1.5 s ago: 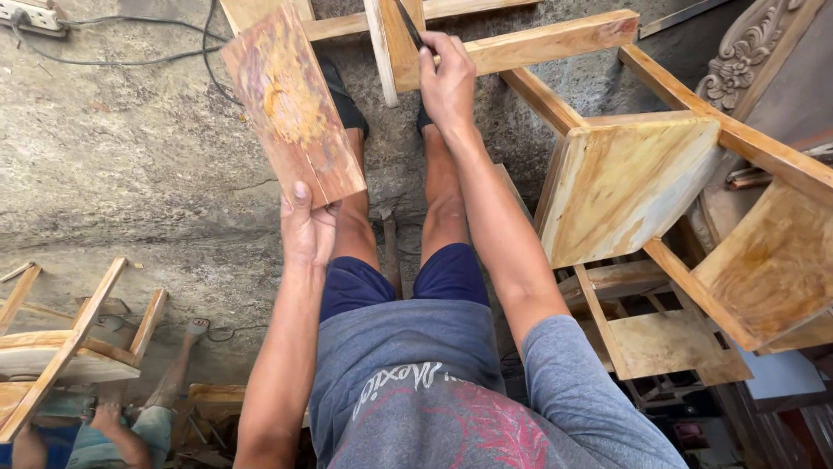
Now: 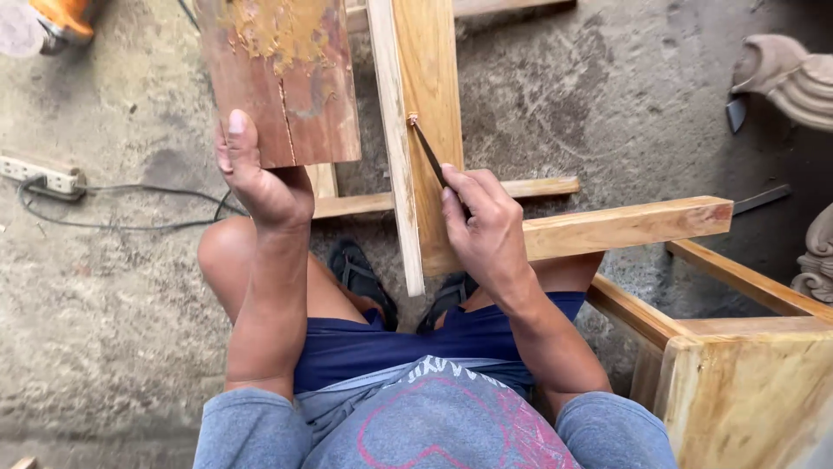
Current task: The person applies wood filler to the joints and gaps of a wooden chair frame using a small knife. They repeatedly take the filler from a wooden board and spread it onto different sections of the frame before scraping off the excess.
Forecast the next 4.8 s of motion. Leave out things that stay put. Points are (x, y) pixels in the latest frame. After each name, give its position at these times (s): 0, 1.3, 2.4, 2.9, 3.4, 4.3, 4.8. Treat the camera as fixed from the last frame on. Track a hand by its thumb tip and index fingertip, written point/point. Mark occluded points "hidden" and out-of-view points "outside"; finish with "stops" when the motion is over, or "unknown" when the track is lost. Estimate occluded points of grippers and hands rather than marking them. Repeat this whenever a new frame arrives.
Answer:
wooden board with orange filler: (280, 59) (279, 30) (299, 89) (317, 153) (309, 148) (274, 147) (299, 151)
small dark knife: (435, 163) (436, 116) (432, 159) (446, 164) (433, 127) (433, 195) (433, 149)
left hand: (233, 121)/(237, 107) (246, 124)/(256, 108) (251, 137)/(264, 116) (304, 242)/(306, 212) (321, 247)/(335, 202) (264, 244)/(255, 188) (282, 247)/(283, 213)
right hand: (447, 192)/(445, 165) (448, 139)/(436, 116) (448, 193)/(434, 168) (452, 200)/(445, 167) (440, 151)/(433, 119) (445, 220)/(434, 188) (450, 176)/(432, 152)

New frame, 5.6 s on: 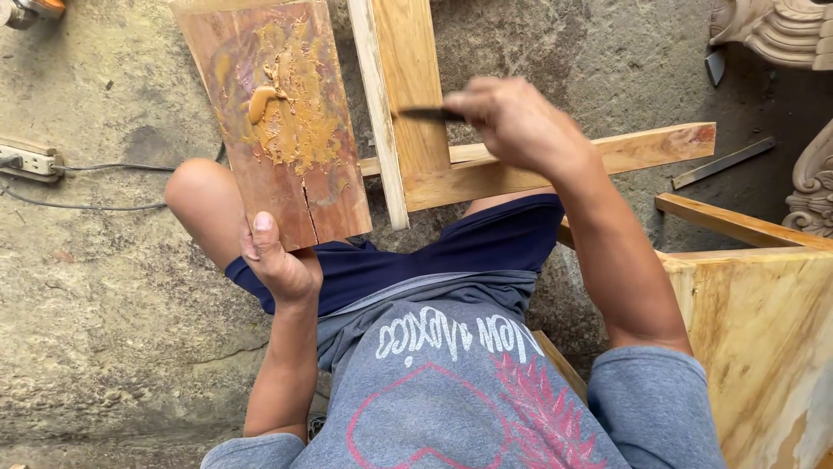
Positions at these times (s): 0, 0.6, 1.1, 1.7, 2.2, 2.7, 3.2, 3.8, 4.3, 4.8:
wooden board with orange filler: (273, 124) (274, 115) (285, 111) (287, 105) (295, 114) (291, 111) (296, 117) (282, 117) stops
small dark knife: (440, 115) (442, 115) (427, 132) (433, 150) (430, 140) (423, 175) (409, 135) (415, 141) (414, 158) hidden
left hand: (262, 220)/(258, 183) (253, 210)/(255, 177) (258, 206)/(260, 169) (259, 203)/(263, 168) (265, 202)/(268, 167) (262, 204)/(270, 176) (277, 203)/(261, 142) (255, 210)/(261, 177) (259, 207)/(263, 173) (262, 205)/(254, 153)
right hand: (474, 111)/(443, 106) (470, 116)/(451, 104) (450, 160)/(442, 128) (454, 184)/(435, 147) (444, 164)/(431, 132) (434, 206)/(420, 174) (421, 164)/(413, 136) (436, 168)/(421, 150) (423, 201)/(419, 167) (408, 87)/(401, 72)

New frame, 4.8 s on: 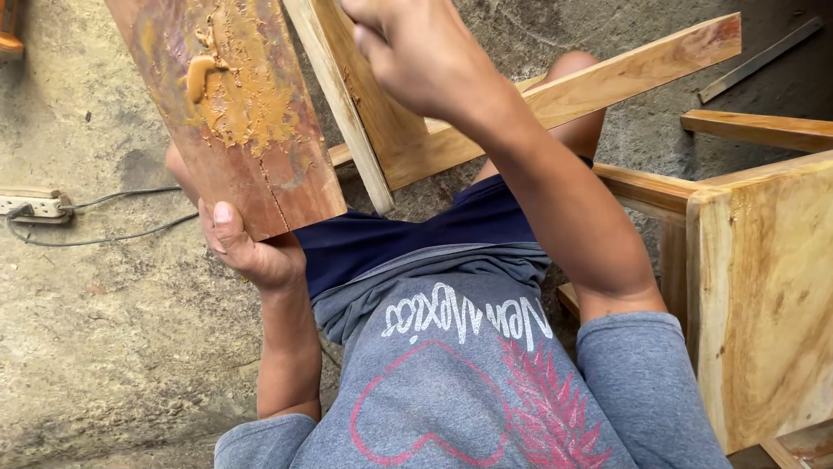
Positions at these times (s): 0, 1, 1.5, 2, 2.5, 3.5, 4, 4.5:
wooden board with orange filler: (228, 100) (221, 121) (234, 126) (264, 81) (286, 63) (199, 81) (188, 90) (181, 94)
small dark knife: hidden hidden (402, 59) (359, 129) (351, 103) (404, 106) (398, 118) (395, 133)
left hand: (224, 208)/(206, 150) (219, 230)/(222, 196) (233, 233)/(223, 184) (260, 215)/(265, 188) (272, 210)/(277, 187) (180, 192)/(208, 166) (179, 205)/(192, 163) (175, 210)/(197, 176)

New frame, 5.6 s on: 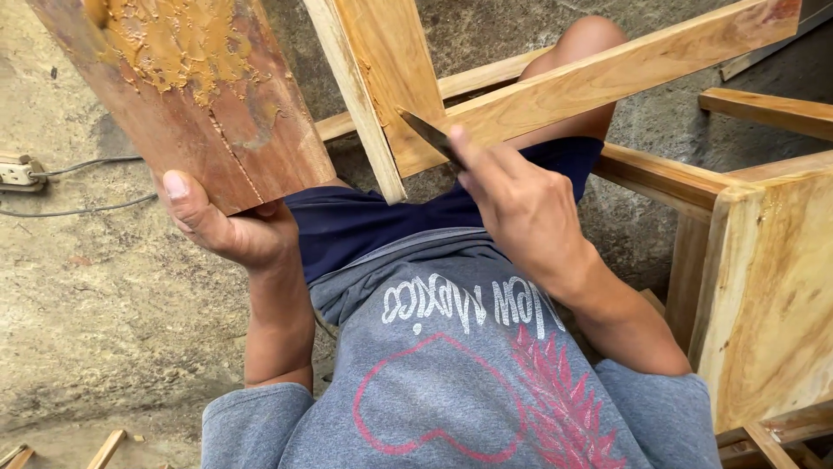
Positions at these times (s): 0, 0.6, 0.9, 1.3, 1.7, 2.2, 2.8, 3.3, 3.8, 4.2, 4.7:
wooden board with orange filler: (176, 68) (175, 73) (187, 75) (190, 74) (197, 74) (190, 75) (187, 74) (197, 72) (183, 72) (193, 62) (172, 80)
small dark knife: (440, 141) (430, 146) (406, 65) (414, 134) (413, 137) (398, 129) (354, 14) (383, 104) (390, 115) (395, 123) (347, 32)
left hand: (169, 186)/(159, 119) (170, 190)/(182, 143) (176, 193)/(181, 135) (175, 188)/(178, 134) (179, 181)/(189, 131) (180, 188)/(182, 132) (181, 189)/(191, 144) (180, 183)/(188, 130) (174, 188)/(175, 135) (181, 178)/(175, 122) (163, 194)/(164, 128)
right hand: (466, 178)/(453, 129) (463, 187)/(436, 143) (430, 86)/(412, 47) (445, 167)/(427, 139) (438, 179)/(424, 139) (412, 175)/(402, 129) (387, 55)/(387, 36) (410, 159)/(393, 113) unknown

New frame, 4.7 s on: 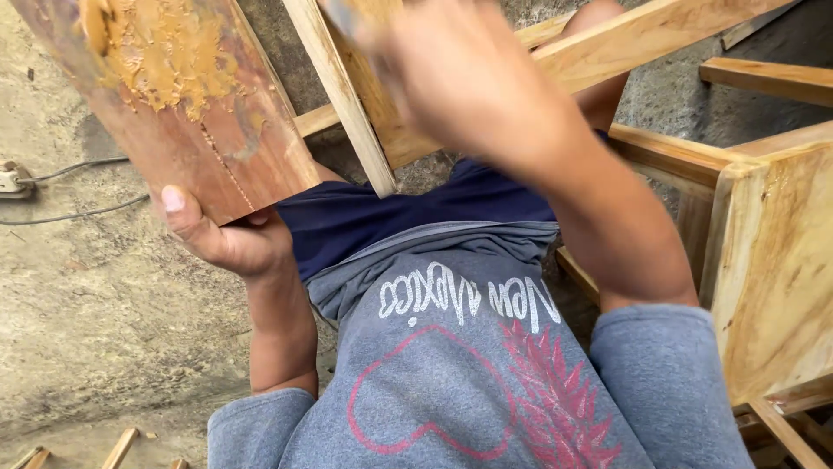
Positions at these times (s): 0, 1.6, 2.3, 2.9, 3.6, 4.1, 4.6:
wooden board with orange filler: (167, 76) (191, 121) (304, 26) (320, 39) outside outside outside
small dark knife: (345, 20) hidden (442, 19) outside (449, 91) (406, 72) (409, 75)
left hand: (164, 194)/(161, 125) (235, 250)/(260, 177) (292, 176)/(301, 149) (289, 163)/(299, 142) (156, 85)/(141, 22) outside outside

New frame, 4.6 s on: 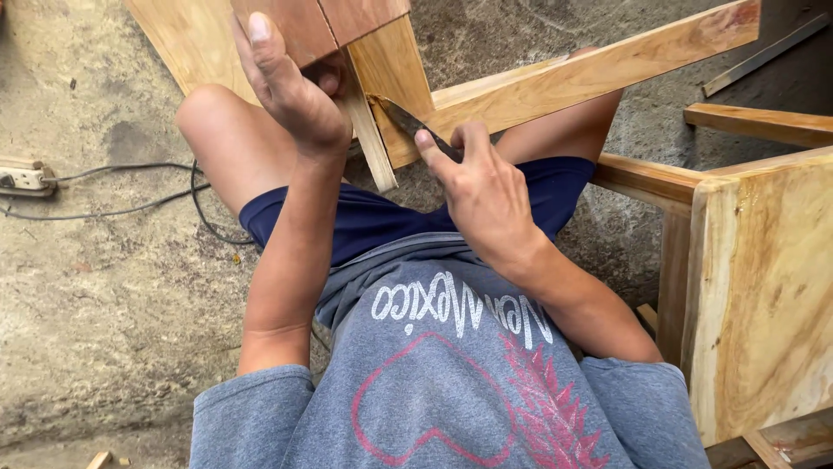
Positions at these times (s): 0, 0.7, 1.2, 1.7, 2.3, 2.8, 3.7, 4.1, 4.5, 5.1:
wooden board with orange filler: (312, 21) (319, 31) (314, 41) (230, 70) (195, 121) (199, 116) (193, 114) (180, 113) (168, 103) (125, 64)
small dark knife: (416, 129) (415, 125) (394, 124) (422, 152) (381, 144) (381, 153) (396, 99) (383, 153) (415, 34) (456, 26)
left hand: (255, 27)/outside (262, 48)/(266, 3) (263, 59)/(243, 12) (207, 125)/(239, 91) (188, 201)/(216, 167) (187, 196)/(211, 161) (184, 200)/(228, 166) (173, 202)/(215, 166) (161, 202)/(194, 162) (162, 196)/(148, 135)
right hand: (449, 165)/(418, 130) (438, 168)/(427, 137) (425, 163)/(409, 134) (440, 206)/(427, 169) (407, 186)/(393, 154) (405, 211)/(391, 165) (421, 136)/(405, 104) (417, 188)/(392, 161) (438, 45)/(424, 31) (475, 45)/(468, 20)

